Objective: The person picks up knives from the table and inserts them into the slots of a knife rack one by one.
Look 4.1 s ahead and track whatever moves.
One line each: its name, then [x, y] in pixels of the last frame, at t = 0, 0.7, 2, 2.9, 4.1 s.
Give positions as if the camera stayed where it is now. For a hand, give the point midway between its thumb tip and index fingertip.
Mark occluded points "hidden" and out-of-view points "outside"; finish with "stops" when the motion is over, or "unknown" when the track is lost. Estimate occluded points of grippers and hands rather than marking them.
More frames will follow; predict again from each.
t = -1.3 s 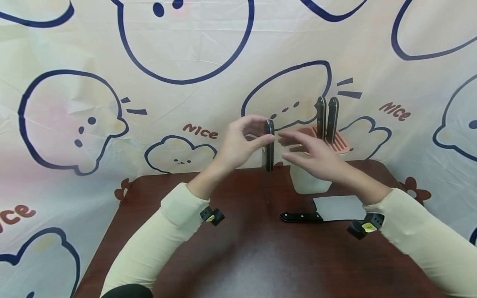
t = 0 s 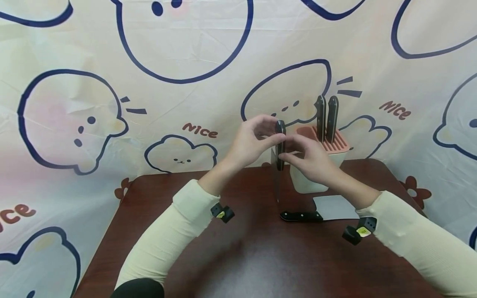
black-handled chef's knife: [280, 162] [293, 163] [337, 159] [369, 140] [384, 93]
left hand: [277, 129] [267, 134] [278, 178] [292, 202] [292, 218]
right hand: [274, 149] [290, 146] [339, 138] [377, 112] [399, 58]

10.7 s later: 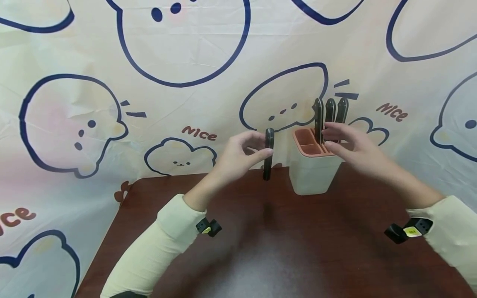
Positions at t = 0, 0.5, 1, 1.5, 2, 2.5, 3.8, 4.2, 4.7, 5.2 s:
black-handled cleaver: [267, 175] [276, 170] [284, 167] [292, 164] [299, 165] [312, 167] [357, 168] [368, 160] [383, 138] [392, 112]
left hand: [265, 146] [275, 141] [283, 137] [290, 133] [295, 130] [290, 125] [296, 142] stops
right hand: [319, 135] [303, 138] [291, 140] [289, 145] [294, 144] [310, 145] [364, 144] [375, 135] [395, 108] [406, 76]

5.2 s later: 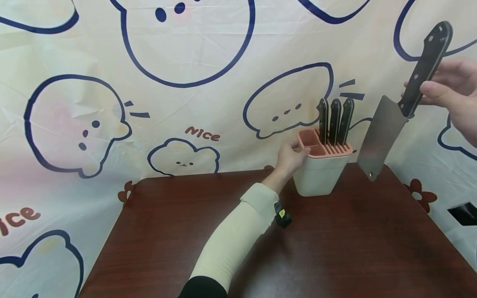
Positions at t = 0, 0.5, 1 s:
black-handled cleaver: [400, 113] [401, 100] [389, 92]
right hand: [415, 76] [420, 62] [410, 54]

